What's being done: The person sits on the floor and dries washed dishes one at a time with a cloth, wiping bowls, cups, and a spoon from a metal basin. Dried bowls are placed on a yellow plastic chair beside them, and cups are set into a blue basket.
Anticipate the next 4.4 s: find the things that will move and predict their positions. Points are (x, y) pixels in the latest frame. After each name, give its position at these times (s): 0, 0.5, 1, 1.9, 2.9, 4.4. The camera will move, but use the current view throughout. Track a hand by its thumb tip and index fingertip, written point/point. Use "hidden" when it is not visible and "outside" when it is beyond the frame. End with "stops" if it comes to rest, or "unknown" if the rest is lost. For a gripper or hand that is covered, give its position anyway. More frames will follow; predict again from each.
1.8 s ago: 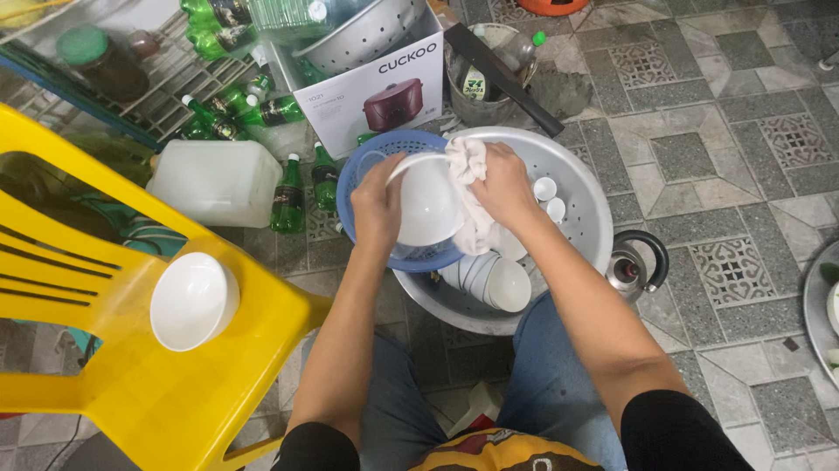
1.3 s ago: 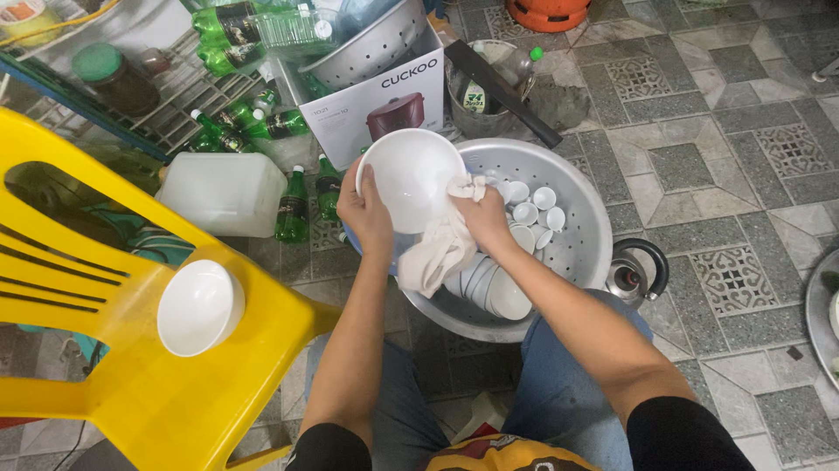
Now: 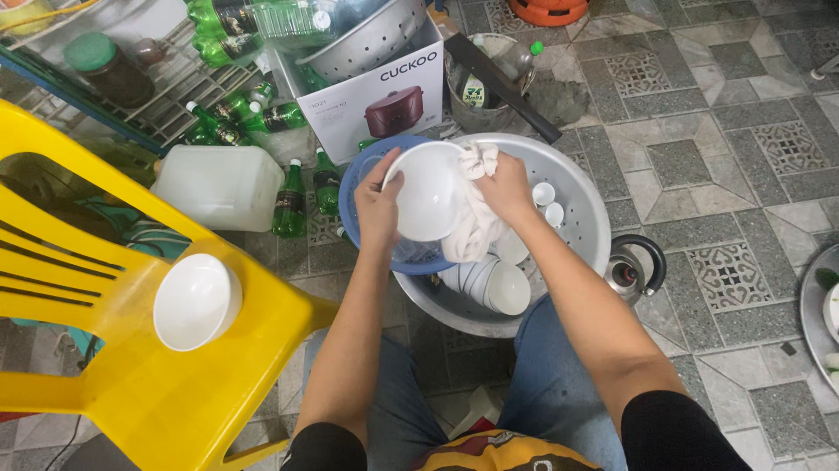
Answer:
white drying cloth: (473, 209) (452, 234) (443, 203) (427, 263) (466, 203) (403, 275)
large white bowl: (427, 191) (424, 162) (425, 236) (411, 162) (399, 162) (125, 378)
left hand: (401, 174)/(398, 153) (397, 172)/(380, 137) (425, 216)/(428, 180) (386, 176)/(360, 136) (364, 160)/(365, 145) (127, 410)/(116, 402)
right hand: (468, 165)/(474, 164) (457, 180)/(455, 175) (453, 216)/(441, 192) (428, 206)/(422, 207) (464, 200)/(448, 175) (396, 260)/(382, 242)

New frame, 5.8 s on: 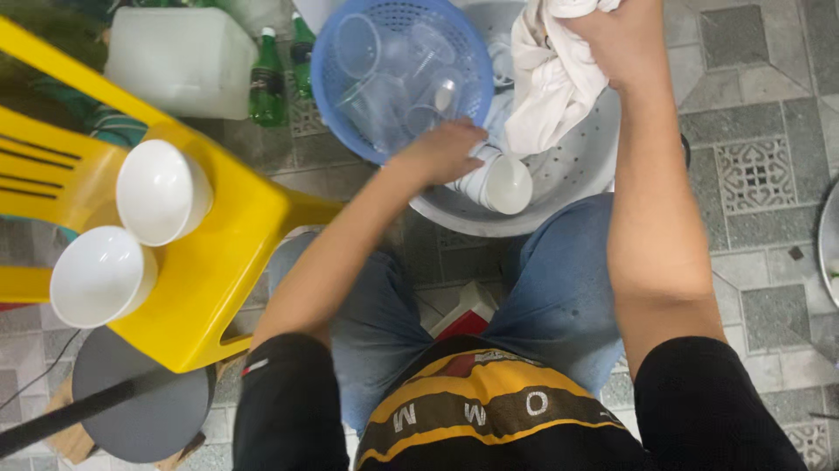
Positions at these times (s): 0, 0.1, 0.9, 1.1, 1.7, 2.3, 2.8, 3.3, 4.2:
white drying cloth: (551, 79) (564, 88) (583, 105) (579, 108) (613, 76) (481, 82) (495, 64) (453, 97) (441, 126)
white ceramic bowl: (506, 184) (506, 184) (498, 194) (500, 194) (515, 127) (464, 55) (433, 83) (438, 21) (428, 31)
left hand: (481, 164)/(485, 144) (495, 178)/(493, 162) (513, 170)/(514, 167) (513, 169)/(513, 168) (483, 109)/(497, 74) (436, 64)/(435, 51) (413, 65)/(415, 57) (417, 47)/(402, 20) (425, 55)/(395, 15)
right hand: (560, 19)/outside (572, 35)/(582, 5) (561, 74)/(574, 41) (559, 77)/(572, 47) (606, 43)/(627, 9) (458, 148)/(445, 98) (469, 112)/(450, 88) (449, 110)/(445, 77) (434, 113)/(436, 84)

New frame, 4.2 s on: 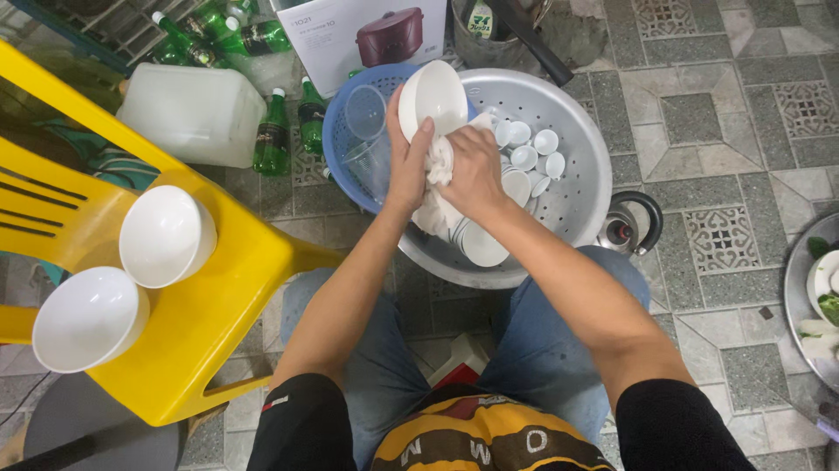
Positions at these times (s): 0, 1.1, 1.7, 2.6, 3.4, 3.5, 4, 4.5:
white drying cloth: (438, 183) (427, 187) (435, 173) (445, 136) (455, 203) (470, 193) (488, 130) (474, 185)
white ceramic bowl: (433, 103) (427, 104) (423, 110) (430, 144) (441, 139) (440, 140) (435, 139) (419, 122)
left hand: (426, 121)/(400, 86) (401, 107)/(406, 83) (393, 113)/(402, 93) (404, 117)/(418, 119) (413, 115)/(425, 113) (408, 113)/(427, 116) (411, 117)/(419, 115) (379, 102)/(407, 100)
right hand: (432, 171)/(435, 146) (422, 187)/(425, 146) (439, 186)/(429, 149) (453, 156)/(441, 127) (440, 183)/(441, 158) (463, 161)/(459, 133) (453, 162)/(444, 136) (470, 154)/(466, 123)

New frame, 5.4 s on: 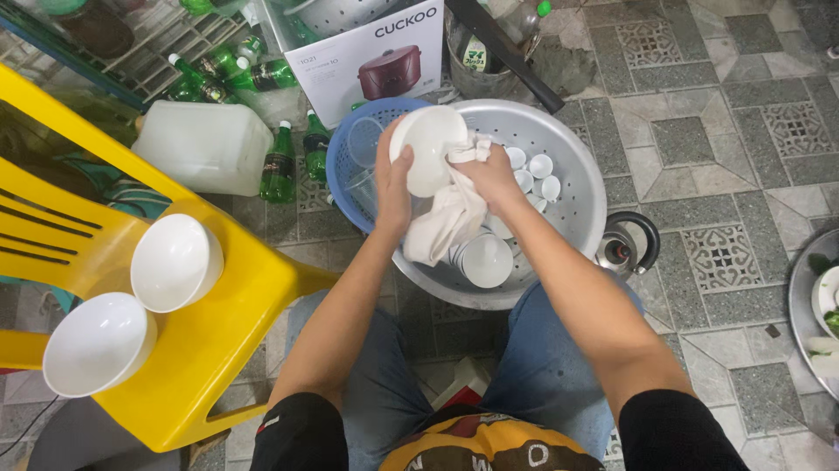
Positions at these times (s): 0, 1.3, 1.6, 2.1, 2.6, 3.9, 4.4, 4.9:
white drying cloth: (446, 212) (446, 191) (449, 187) (448, 151) (444, 194) (428, 209) (439, 156) (442, 192)
white ceramic bowl: (427, 149) (426, 140) (426, 140) (427, 184) (423, 148) (413, 147) (425, 177) (416, 163)
left hand: (409, 151)/(404, 120) (408, 150)/(410, 140) (423, 159)/(414, 138) (410, 171)/(414, 153) (397, 144)/(397, 131) (392, 152)/(385, 126) (413, 165)/(422, 142) (399, 150)/(397, 128)
right hand: (452, 157)/(453, 145) (451, 152)/(456, 140) (454, 144)/(459, 137) (438, 181)/(432, 149) (454, 146)/(460, 137) (440, 159)/(444, 151) (442, 175)/(438, 140) (441, 153)/(448, 140)

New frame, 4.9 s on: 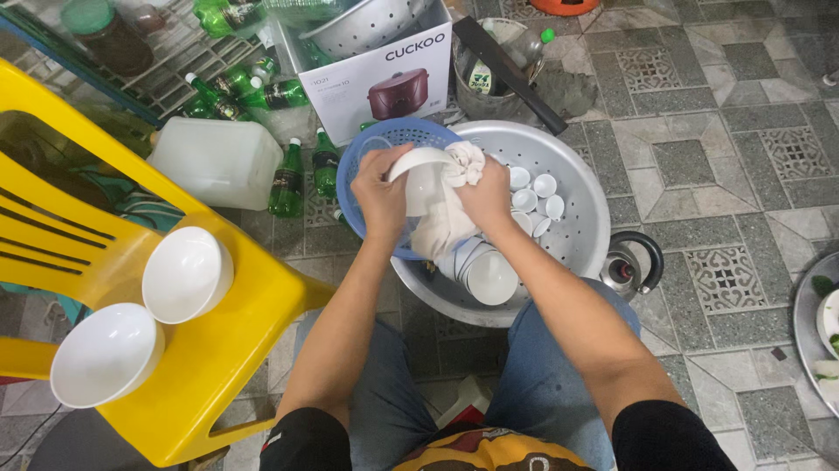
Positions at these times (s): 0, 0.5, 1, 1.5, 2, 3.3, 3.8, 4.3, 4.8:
white drying cloth: (448, 209) (440, 226) (450, 192) (422, 235) (467, 172) (454, 189) (433, 227) (453, 219) (441, 213)
white ceramic bowl: (423, 181) (423, 169) (428, 188) (399, 165) (438, 187) (411, 189) (404, 178) (420, 186) (390, 170)
left hand: (407, 168)/(406, 147) (400, 154)/(395, 147) (425, 178)/(430, 160) (374, 149)/(375, 146) (437, 175)/(442, 171) (421, 165)/(440, 162) (392, 167)/(382, 154) (412, 157)/(404, 154) (382, 150)/(379, 148)
right hand: (448, 172)/(455, 160) (447, 176)/(449, 169) (449, 186)/(452, 163) (422, 201)/(424, 188) (459, 158)/(463, 137) (447, 170)/(445, 146) (442, 180)/(431, 176) (458, 162)/(448, 156) (441, 176)/(439, 165)

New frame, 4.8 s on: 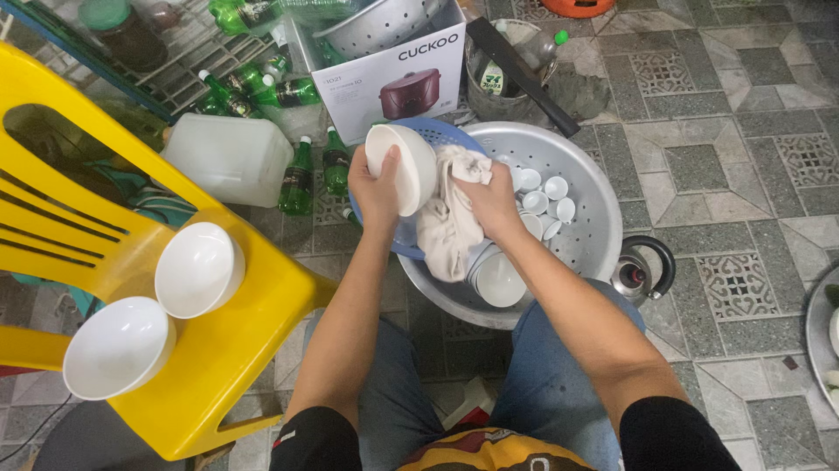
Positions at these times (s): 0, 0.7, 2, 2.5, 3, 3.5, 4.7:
white drying cloth: (451, 213) (460, 196) (507, 166) (480, 193) (459, 174) (443, 231) (442, 243)
white ceramic bowl: (401, 169) (395, 165) (446, 160) (433, 169) (444, 204) (430, 160) (400, 131)
left hand: (393, 149)/(390, 147) (400, 162)/(396, 145) (437, 164)/(435, 147) (418, 165)/(416, 150) (433, 184)/(434, 161) (415, 166)/(403, 137) (382, 155)/(383, 147)
right hand: (452, 176)/(450, 165) (461, 174)/(463, 152) (450, 185)/(448, 155) (453, 229)/(430, 208) (447, 178)/(452, 148) (440, 169)/(438, 165) (428, 209)/(428, 194)

